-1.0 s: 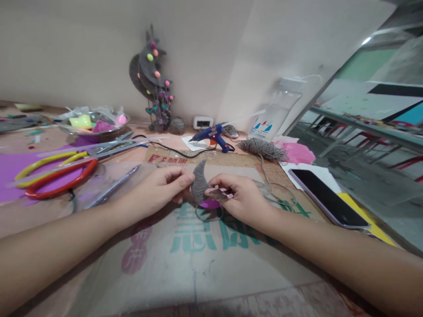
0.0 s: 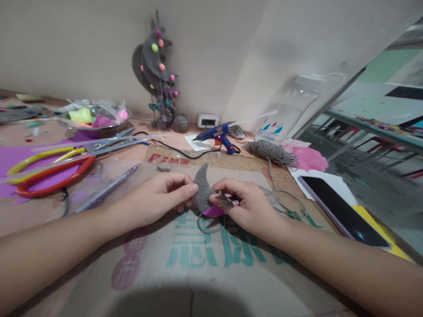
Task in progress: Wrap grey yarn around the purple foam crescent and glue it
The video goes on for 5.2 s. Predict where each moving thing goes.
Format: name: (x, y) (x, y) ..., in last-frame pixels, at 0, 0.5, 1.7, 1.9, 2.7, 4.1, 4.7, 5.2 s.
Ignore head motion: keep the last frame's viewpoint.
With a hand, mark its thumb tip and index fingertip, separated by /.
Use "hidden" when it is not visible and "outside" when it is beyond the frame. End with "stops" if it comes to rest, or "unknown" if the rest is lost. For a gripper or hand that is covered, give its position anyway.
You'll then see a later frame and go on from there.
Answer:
purple foam crescent partly wrapped in grey yarn: (206, 201) (204, 206) (203, 213) (203, 213) (202, 214) stops
small pink thread snips: (224, 202) (222, 207) (212, 203) (212, 203) (211, 203) (209, 204) (205, 203) (210, 204)
grey yarn strand: (206, 231) (207, 236) (208, 251) stops
left hand: (200, 187)/(192, 201) (199, 187)/(188, 201) (198, 189)/(184, 204) stops
right hand: (213, 198)/(211, 199) (215, 203)/(210, 202) (214, 205)/(209, 197) stops

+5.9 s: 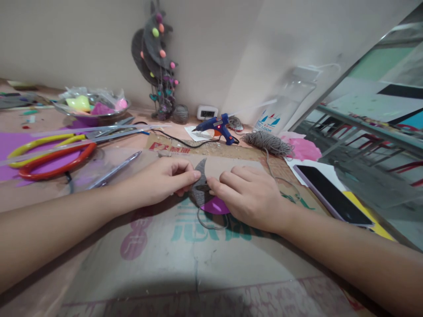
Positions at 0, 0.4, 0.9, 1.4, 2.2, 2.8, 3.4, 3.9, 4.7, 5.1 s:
purple foam crescent partly wrapped in grey yarn: (204, 197) (204, 198) (207, 192) (209, 184) (212, 174) (212, 172) (211, 164) (202, 155) (196, 153) (196, 154)
small pink thread snips: (206, 188) (207, 187) (227, 186) (231, 184) (232, 157) stops
blue hot glue gun: (217, 126) (217, 126) (217, 126) (217, 126) (217, 126) (217, 126) (216, 120) (247, 105) (252, 172) (248, 175)
grey yarn strand: (211, 228) (211, 228) (211, 228) (210, 219) (211, 209) (209, 211) (208, 208) (205, 202) (211, 188) (210, 189)
left hand: (200, 174)/(187, 188) (201, 172)/(188, 187) (200, 171)/(189, 184) (205, 182)/(195, 190) (200, 166)/(191, 179) (201, 162)/(190, 177) (204, 162)/(193, 166) (189, 148)/(183, 157) (186, 147)/(181, 158) (185, 150)/(181, 159)
right hand: (217, 191)/(210, 184) (215, 189)/(212, 185) (213, 196)/(214, 169) (221, 180)/(218, 182) (248, 136)/(235, 137) (244, 134)/(241, 128) (213, 134)/(217, 133) (237, 118)/(233, 125) (232, 182)/(239, 184) (229, 185)/(237, 185)

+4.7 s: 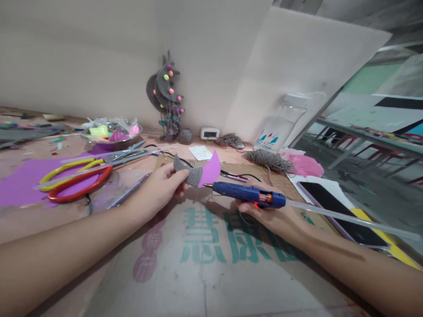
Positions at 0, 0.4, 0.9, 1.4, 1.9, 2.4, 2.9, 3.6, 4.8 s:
purple foam crescent partly wrapped in grey yarn: (201, 175) (201, 176) (200, 177) (201, 177) (201, 178) (202, 178) (202, 179) (204, 180) (206, 184)
blue hot glue gun: (251, 195) (248, 198) (245, 200) (245, 200) (245, 200) (248, 196) (248, 193) (250, 189) (251, 187)
grey yarn strand: (215, 210) (215, 210) (214, 207) (214, 206) (215, 205) (219, 206) (224, 211) (242, 216) (248, 220)
left hand: (191, 170)/(187, 180) (191, 173)/(187, 181) (191, 173)/(187, 181) (191, 174)/(187, 183) (191, 174)/(186, 183) (192, 175)/(189, 183) (192, 176)/(187, 185) (194, 176)/(189, 185) (195, 178)/(188, 189)
right hand: (235, 203)/(242, 204) (232, 206)/(240, 205) (230, 207)/(241, 205) (230, 207)/(240, 206) (230, 207)/(242, 207) (230, 203)/(236, 200) (232, 199)/(238, 197) (235, 194)/(240, 193) (238, 193)/(244, 193)

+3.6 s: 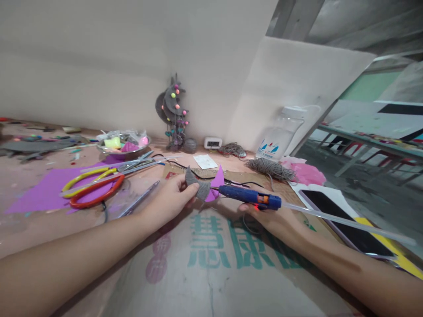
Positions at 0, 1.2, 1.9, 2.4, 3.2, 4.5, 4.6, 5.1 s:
purple foam crescent partly wrapped in grey yarn: (209, 188) (211, 192) (208, 185) (209, 186) (209, 187) (216, 203) (216, 203) (212, 209)
blue hot glue gun: (251, 197) (252, 195) (282, 156) (220, 149) (221, 155) stops
grey yarn strand: (245, 223) (250, 226) (267, 220) (260, 216) (207, 207) (224, 203) stops
left hand: (200, 185)/(195, 193) (200, 187)/(194, 197) (196, 179)/(191, 189) (201, 181)/(195, 189) (199, 181)/(202, 183) (212, 213)/(204, 201) (213, 215)/(206, 199) (202, 193)/(206, 196)
right hand: (238, 202)/(242, 201) (240, 201)/(246, 201) (271, 156)/(255, 169) (218, 151)/(219, 155) (206, 225)/(206, 220) (232, 192)/(232, 197) (231, 194)/(228, 198) (227, 200)/(225, 202)

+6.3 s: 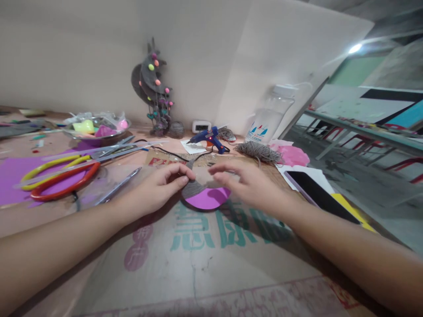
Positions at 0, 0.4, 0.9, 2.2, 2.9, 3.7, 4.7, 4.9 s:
purple foam crescent partly wrapped in grey yarn: (202, 194) (197, 194) (203, 189) (202, 189) (202, 192) (199, 192) (197, 174) (197, 173)
grey yarn strand: (211, 186) (206, 191) (211, 187) (210, 188) (214, 188) (213, 186) (225, 175) (225, 182)
left hand: (189, 178)/(193, 180) (190, 180)/(196, 177) (194, 196)/(206, 180) (191, 182)/(197, 156) (193, 176)/(198, 177) (189, 172)/(190, 176) (181, 166)/(183, 168) (179, 167)/(185, 165)
right hand: (215, 174)/(210, 173) (203, 194)/(204, 195) (209, 186)/(214, 193) (208, 188)/(215, 195) (215, 175)/(215, 182) (214, 178)/(217, 184) (235, 168)/(226, 152) (237, 154)/(227, 152)

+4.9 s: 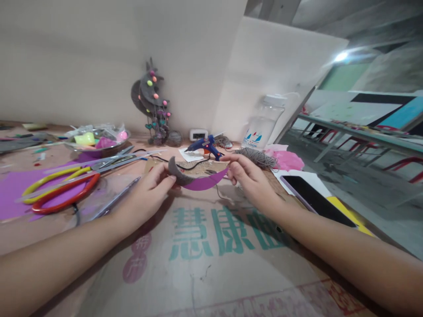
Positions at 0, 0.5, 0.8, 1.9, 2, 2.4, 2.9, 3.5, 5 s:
purple foam crescent partly wrapped in grey yarn: (194, 181) (196, 185) (191, 183) (193, 191) (192, 190) (193, 183) (187, 185) (186, 186) (188, 190)
blue hot glue gun: (206, 145) (206, 145) (206, 145) (222, 138) (225, 143) (224, 186) (220, 193) (217, 195) (226, 187)
grey yarn strand: (221, 189) (260, 189) (245, 175) stops
left hand: (176, 176)/(182, 174) (189, 184)/(189, 173) (182, 172)/(180, 167) (186, 180)/(183, 175) (185, 179)/(182, 177) (181, 174)/(177, 176) stops
right hand: (230, 162)/(222, 160) (214, 206)/(208, 204) (209, 204)/(209, 195) (215, 147)/(219, 155) (216, 155)/(214, 156) (215, 196)/(223, 198) (211, 204)/(225, 201) (208, 205)/(218, 202) (216, 193)/(219, 187)

